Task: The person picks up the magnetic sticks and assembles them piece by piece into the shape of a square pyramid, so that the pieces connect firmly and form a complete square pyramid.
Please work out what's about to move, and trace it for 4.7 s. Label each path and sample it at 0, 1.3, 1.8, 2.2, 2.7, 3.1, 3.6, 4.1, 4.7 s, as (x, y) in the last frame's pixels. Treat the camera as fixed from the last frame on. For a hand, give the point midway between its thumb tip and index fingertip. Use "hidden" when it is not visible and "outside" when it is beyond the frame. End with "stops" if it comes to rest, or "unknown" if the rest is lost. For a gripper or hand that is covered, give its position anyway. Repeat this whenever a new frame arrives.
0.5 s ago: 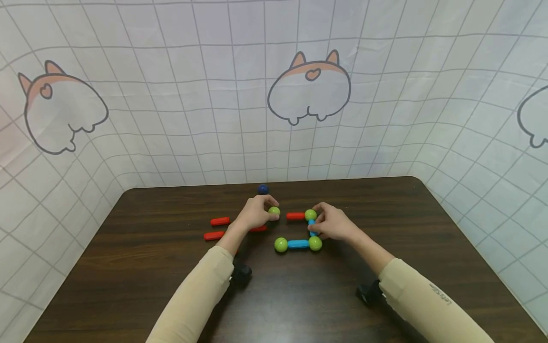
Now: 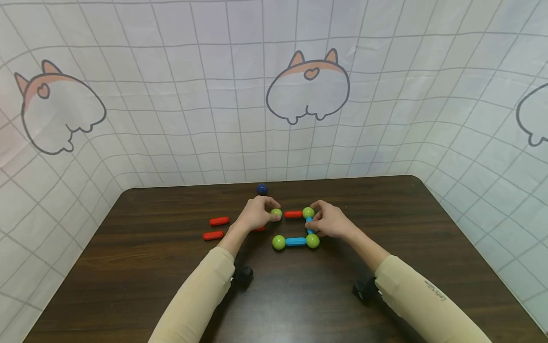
red magnetic stick: (259, 229) (258, 227) (258, 225) (259, 223) (261, 225) (266, 227) (271, 227) stops
left hand: (280, 211) (262, 221) (261, 224) (261, 223) (264, 220) (268, 221) (271, 221) stops

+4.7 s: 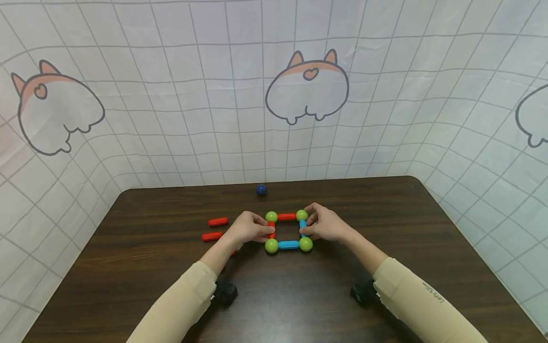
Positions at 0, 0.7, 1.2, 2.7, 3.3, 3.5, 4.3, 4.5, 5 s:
red magnetic stick: (218, 221) (218, 221) (218, 221) hidden (219, 222) (220, 222) (222, 219) (224, 216) (234, 216)
left hand: (272, 226) (270, 228) (269, 230) (244, 220) (225, 215) (225, 216) (228, 217) (230, 215) (238, 211)

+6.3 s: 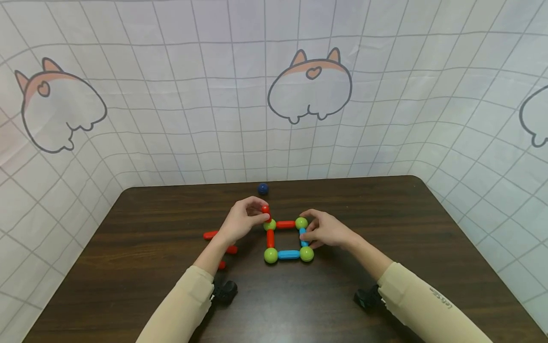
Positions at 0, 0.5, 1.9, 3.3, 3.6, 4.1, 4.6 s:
green magnetic ball: (270, 225) (270, 225) (282, 220) (295, 223) stops
red magnetic stick: (271, 239) (271, 239) (275, 233) (281, 230) stops
red magnetic stick: (266, 213) (269, 214) (283, 209) (296, 212) (297, 211) (299, 214) (301, 215)
red magnetic stick: (212, 234) (212, 234) hidden (217, 234) (219, 229) (226, 221) (241, 219)
left hand: (268, 210) (271, 211) (243, 226) (221, 232) (223, 229) (231, 221) (245, 218)

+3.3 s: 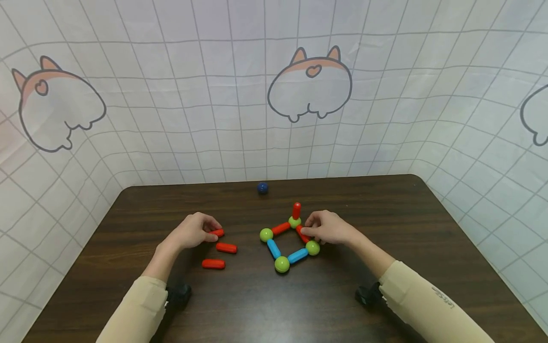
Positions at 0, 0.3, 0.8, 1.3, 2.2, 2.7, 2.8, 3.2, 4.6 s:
green magnetic ball: (295, 222) (295, 222) (297, 223) (298, 224) (297, 224) (298, 225) (298, 225) (298, 225) (308, 232)
red magnetic stick: (281, 229) (281, 228) (282, 227) (282, 226) (282, 226) (282, 226) (283, 226) (283, 227) (294, 225)
red magnetic stick: (296, 211) (296, 210) (299, 213) (301, 214) (301, 214) (300, 213) (300, 214) (301, 214) (312, 223)
red magnetic stick: (217, 233) (218, 228) (226, 220) (241, 218) (264, 214) (265, 215) (265, 215) (265, 215) (281, 206)
left hand: (221, 231) (223, 228) (231, 220) (244, 217) (266, 213) (267, 214) (267, 214) (267, 214) (245, 220)

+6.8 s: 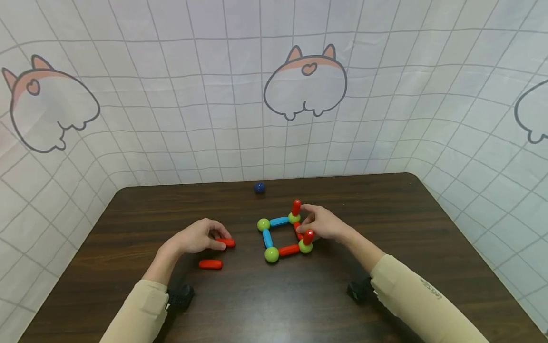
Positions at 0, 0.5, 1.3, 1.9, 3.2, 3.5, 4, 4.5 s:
red magnetic stick: (225, 242) (230, 229) (243, 218) (254, 208) (262, 211) (262, 211) (268, 208) (269, 208)
left hand: (229, 241) (234, 229) (246, 218) (258, 208) (266, 211) (265, 210) (253, 218) (240, 232)

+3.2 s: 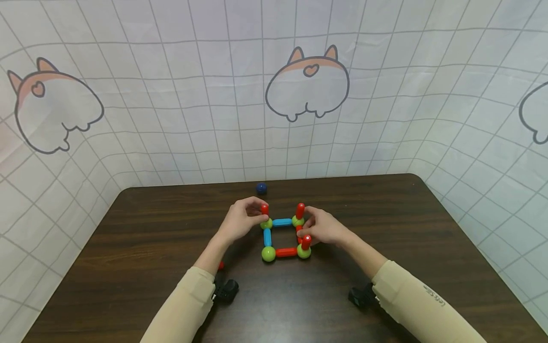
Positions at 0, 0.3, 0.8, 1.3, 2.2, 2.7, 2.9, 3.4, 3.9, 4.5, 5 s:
green magnetic ball: (304, 252) (304, 252) (303, 252) (303, 254) (296, 257) (285, 259) (283, 259) (276, 258) (273, 259) (271, 260) (268, 259)
red magnetic stick: (300, 234) (300, 234) (302, 234) (302, 235) (304, 241) (297, 246) (297, 248) (292, 252) (290, 253) (288, 254) (286, 255)
red magnetic stick: (306, 242) (306, 242) (305, 243) (306, 245) (296, 250) (285, 251) (282, 252) (274, 251) (271, 251) (269, 251) (265, 249)
red magnetic stick: (300, 211) (300, 211) (305, 212) (306, 213) (312, 220) (311, 226) (311, 229) (310, 237) (308, 237) (307, 241) (305, 245)
red magnetic stick: (265, 212) (265, 212) (270, 209) (271, 209) (282, 205) (285, 205) (288, 205) (293, 207) (294, 208) (294, 209) (297, 212)
red magnetic stick: (221, 266) (221, 266) (221, 266) (221, 266) (216, 264) (215, 263) (216, 262) (225, 248) (231, 234) (242, 229) (250, 220)
left hand: (268, 211) (268, 211) (255, 219) (243, 232) (223, 257) (220, 262) (221, 261) (229, 247) (235, 234) (244, 227) (254, 217)
right hand: (298, 220) (298, 220) (299, 222) (300, 220) (307, 226) (307, 233) (307, 234) (306, 241) (306, 223) (294, 219) (295, 222)

